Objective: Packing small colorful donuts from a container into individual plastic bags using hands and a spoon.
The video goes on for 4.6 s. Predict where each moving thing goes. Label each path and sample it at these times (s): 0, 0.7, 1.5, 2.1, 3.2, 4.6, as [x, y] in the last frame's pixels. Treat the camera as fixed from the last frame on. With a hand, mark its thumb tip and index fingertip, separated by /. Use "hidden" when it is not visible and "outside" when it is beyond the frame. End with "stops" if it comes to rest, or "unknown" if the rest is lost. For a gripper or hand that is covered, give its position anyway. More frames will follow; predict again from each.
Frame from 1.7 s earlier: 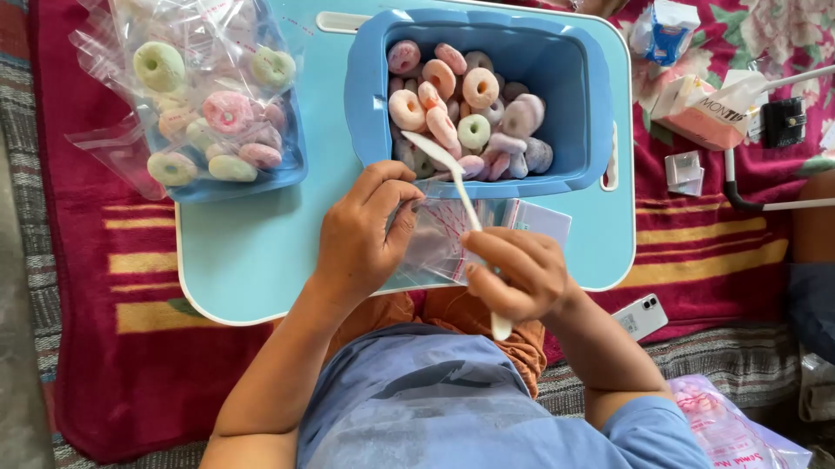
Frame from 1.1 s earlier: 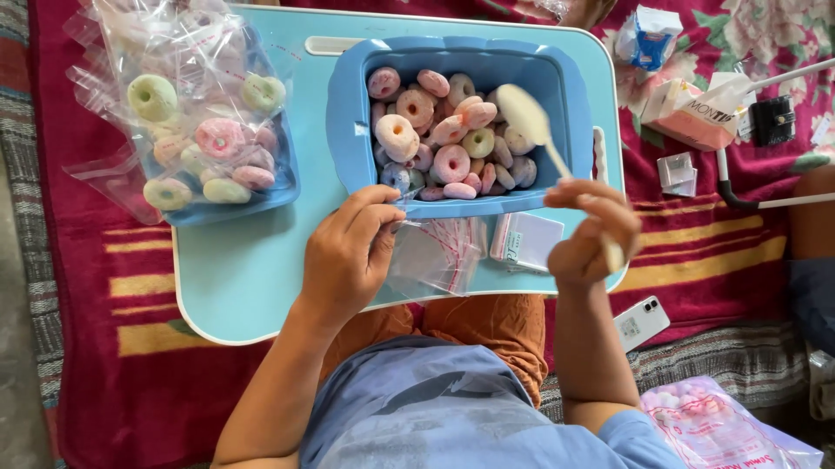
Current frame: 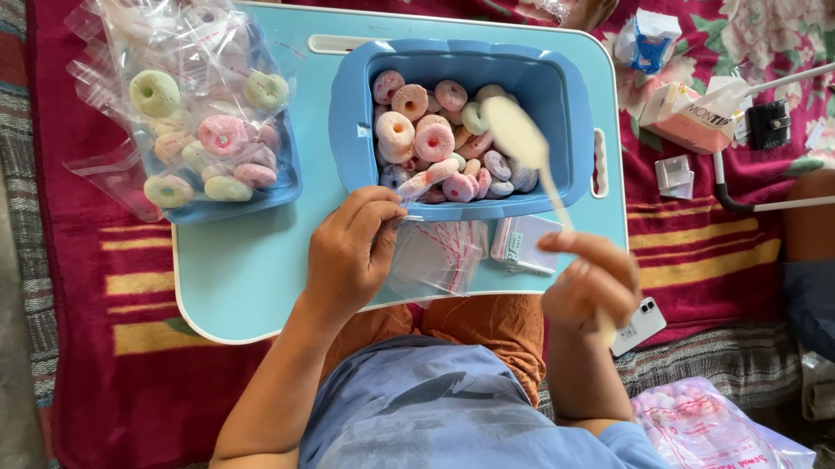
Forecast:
white plastic spoon: [549, 186] [615, 172] [539, 164] stops
small clear plastic bag: [407, 218] [416, 224] [414, 254] [464, 294] [425, 322] [431, 285]
left hand: [394, 213]/[400, 217] [395, 220]/[406, 223] [410, 248]/[417, 245] [452, 284]/[456, 279] [445, 361]/[481, 318] [427, 291]/[419, 304]
right hand: [580, 272]/[573, 275] [638, 304]/[632, 270] [513, 309]/[526, 205] [475, 296]/[480, 297] [441, 323]/[448, 330] [459, 285]/[444, 286]

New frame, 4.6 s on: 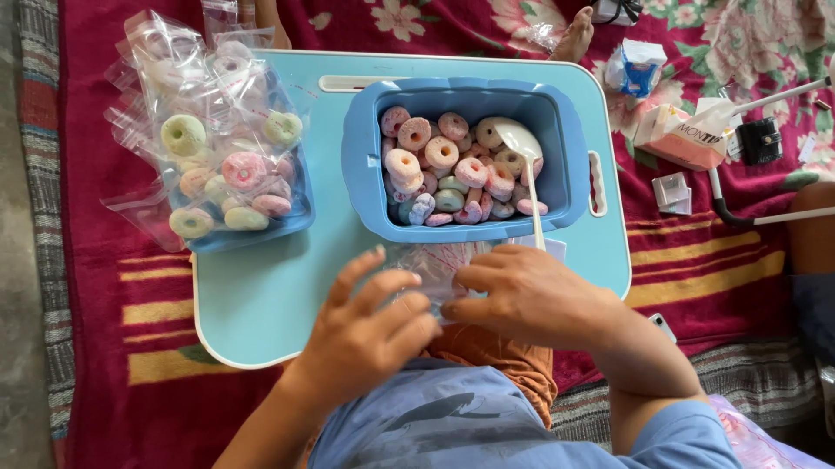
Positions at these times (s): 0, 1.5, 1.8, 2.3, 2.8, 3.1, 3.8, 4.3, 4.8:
small clear plastic bag: [438, 307] [462, 126] [460, 127] [458, 125] [455, 131] [456, 134] [450, 126] stops
small pink donut: hidden [468, 104] [462, 112] hidden hidden hidden [448, 126] [453, 123] [446, 120]
left hand: [435, 312]/[428, 325] [465, 141]/[465, 143] [456, 132]/[459, 129] [453, 130]/[451, 132] [452, 130]/[448, 132] [456, 137]/[452, 138] [458, 134]/[455, 70] [463, 141]/[470, 86] [464, 141]/[468, 95]
right hand: [465, 306]/[451, 308] [479, 94]/[472, 84] [470, 106]/[457, 101] [446, 156]/[449, 138] [450, 156]/[456, 135] [447, 156]/[454, 141] [456, 139]/[459, 139] [461, 126]/[467, 132] [459, 128]/[463, 127]

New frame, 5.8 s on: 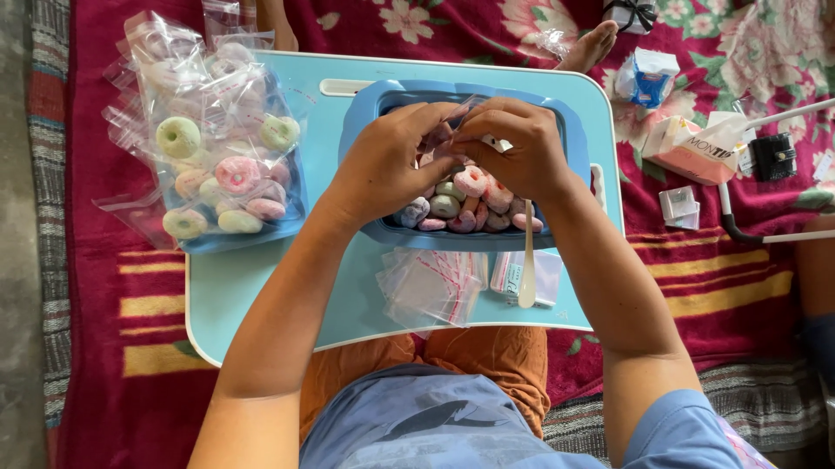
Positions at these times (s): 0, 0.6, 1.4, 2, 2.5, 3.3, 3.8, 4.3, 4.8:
small clear plastic bag: [449, 130] [447, 131] [454, 138] [452, 131] [455, 136] [181, 188] [207, 139] stops
small pink donut: [437, 134] [435, 134] [444, 158] [451, 151] [453, 156] [189, 200] [215, 153] stops
loose bunch of empty clear bags: [432, 285] [432, 285] [432, 285] [432, 285] [432, 285] [432, 285] [432, 285] [432, 285] [457, 283]
left hand: [461, 156]/[465, 106] [460, 141]/[464, 103] [447, 131]/[453, 128] [436, 122]/[443, 94] [434, 116]/[445, 111] [113, 173]/[131, 161] [178, 123]/[129, 77] [431, 312]/[425, 293] [422, 315]/[433, 316]
right hand: [450, 137]/[456, 141] [454, 135]/[450, 136] [469, 130]/[481, 84] [474, 116]/[490, 75] [481, 119]/[487, 77] [459, 127]/[462, 89] [450, 134]/[449, 101] [442, 133]/[437, 117] [446, 128]/[441, 128]

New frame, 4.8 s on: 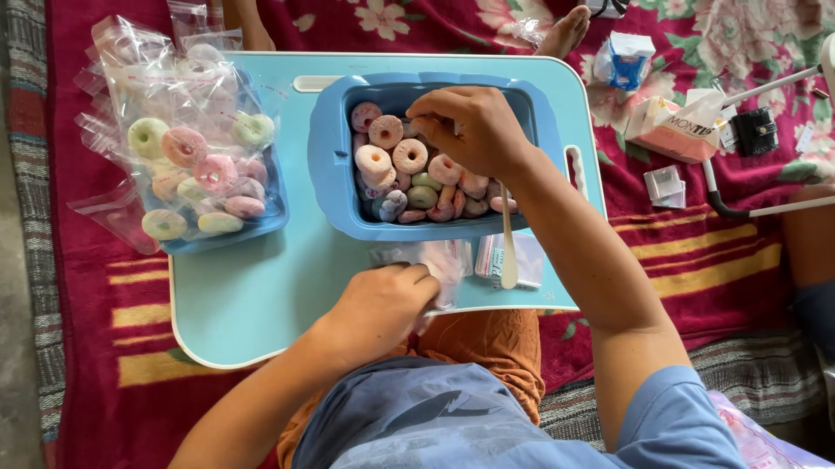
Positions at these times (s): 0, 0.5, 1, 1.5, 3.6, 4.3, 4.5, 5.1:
small clear plastic bag: [431, 274] [429, 83] [422, 87] hidden hidden [443, 125] [443, 111] [453, 96]
loose bunch of empty clear bags: [441, 270] [434, 276] [434, 276] [434, 276] [419, 268] [422, 275] stops
left hand: [408, 303]/[419, 303] [406, 75]/[402, 84] [414, 91]/[413, 58] [433, 122]/[419, 127] unknown
right hand: [417, 116]/[413, 116] [455, 84]/[434, 80] [428, 103]/[434, 73] [572, 271]/[576, 278] [418, 330]/[416, 266] [450, 115]/[449, 121] [457, 125]/[450, 144] [487, 122]/[481, 55]

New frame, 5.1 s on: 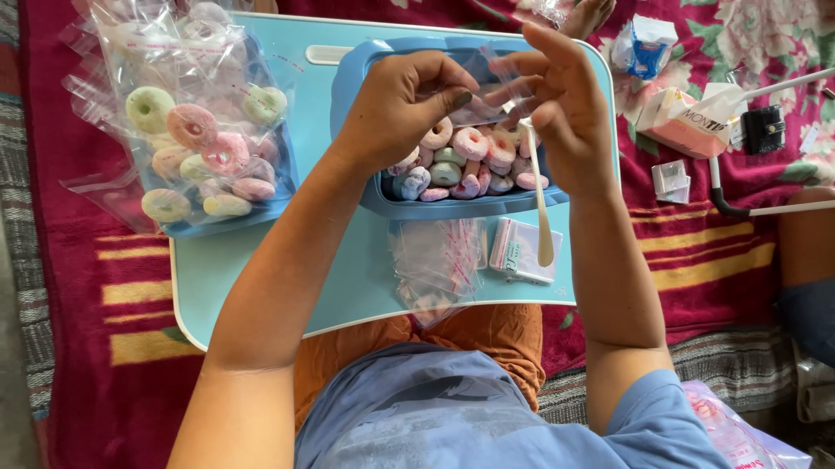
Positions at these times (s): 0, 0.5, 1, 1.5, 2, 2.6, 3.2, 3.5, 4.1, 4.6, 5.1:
white plastic spoon: [535, 159] [535, 159] [547, 145] [575, 107] [563, 93] [565, 78] [621, 99] [669, 73] [657, 75] [601, 121] [586, 139]
small clear plastic bag: [489, 81] [486, 74] [465, 55] [464, 64] [454, 63] [461, 61] [470, 62] [482, 74] [486, 78] [476, 73] [469, 73]
small pale lilac donut: hidden hidden hidden hidden hidden [492, 90] [528, 98] [557, 63] [503, 63] [486, 55] [464, 67]
left hand: [472, 92]/[473, 93] [472, 95]/[468, 86] [412, 76]/[445, 51] [422, 52]/[448, 29] [425, 55]/[449, 32] [429, 57]/[451, 34] [442, 62]/[455, 38] [463, 87]/[467, 50] [468, 103]/[476, 53] [455, 86]/[466, 35] [456, 89]/[465, 29]
right hand: [531, 114]/[529, 38] [560, 115]/[537, 93] [545, 193]/[540, 172] [590, 115]/[584, 114] [622, 100]/[602, 94] [629, 47]/[604, 58] [708, 70]/[718, 53] [795, 57]/[755, 72] [766, 111]/outside [645, 218]/[651, 195] [610, 242]/[614, 221]

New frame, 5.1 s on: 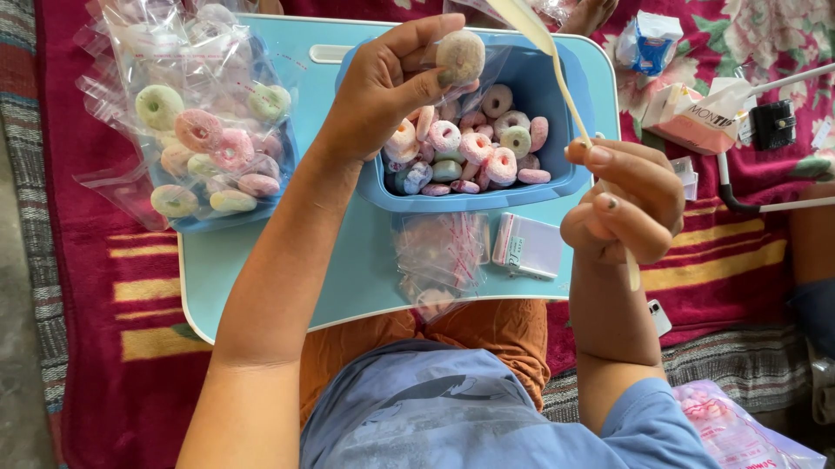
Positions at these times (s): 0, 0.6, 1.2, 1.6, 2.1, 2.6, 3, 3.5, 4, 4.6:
white plastic spoon: [577, 117] [578, 113] [571, 120] [604, 124] [520, 149] [516, 150] stops
small clear plastic bag: [466, 63] [468, 64] [457, 71] [447, 50] [297, 28] [292, 106] [249, 221] [226, 247] [217, 253] [234, 254]
small pale lilac donut: [461, 56] [456, 67] [451, 77] [434, 63] [301, 34] [302, 123] [260, 227] [234, 251] [219, 265] [226, 263]
left hand: [453, 78]/[461, 19] [455, 82]/[462, 24] [453, 82]/[462, 26] [433, 72]/[449, 16] [292, 27]/[279, 28] [282, 100]/[274, 108] [238, 209]/[231, 203] [212, 253]/[220, 244] [185, 248]/[179, 235] [432, 281]/[427, 273]
right hand: [605, 224]/[608, 202] [632, 219]/[634, 200] [649, 219]/[656, 197] [635, 203]/[635, 193] [500, 201]/[488, 198] [495, 202]/[486, 198] [495, 202]/[485, 199] [497, 200]/[486, 200] [497, 200]/[486, 199] [496, 202]/[478, 189]

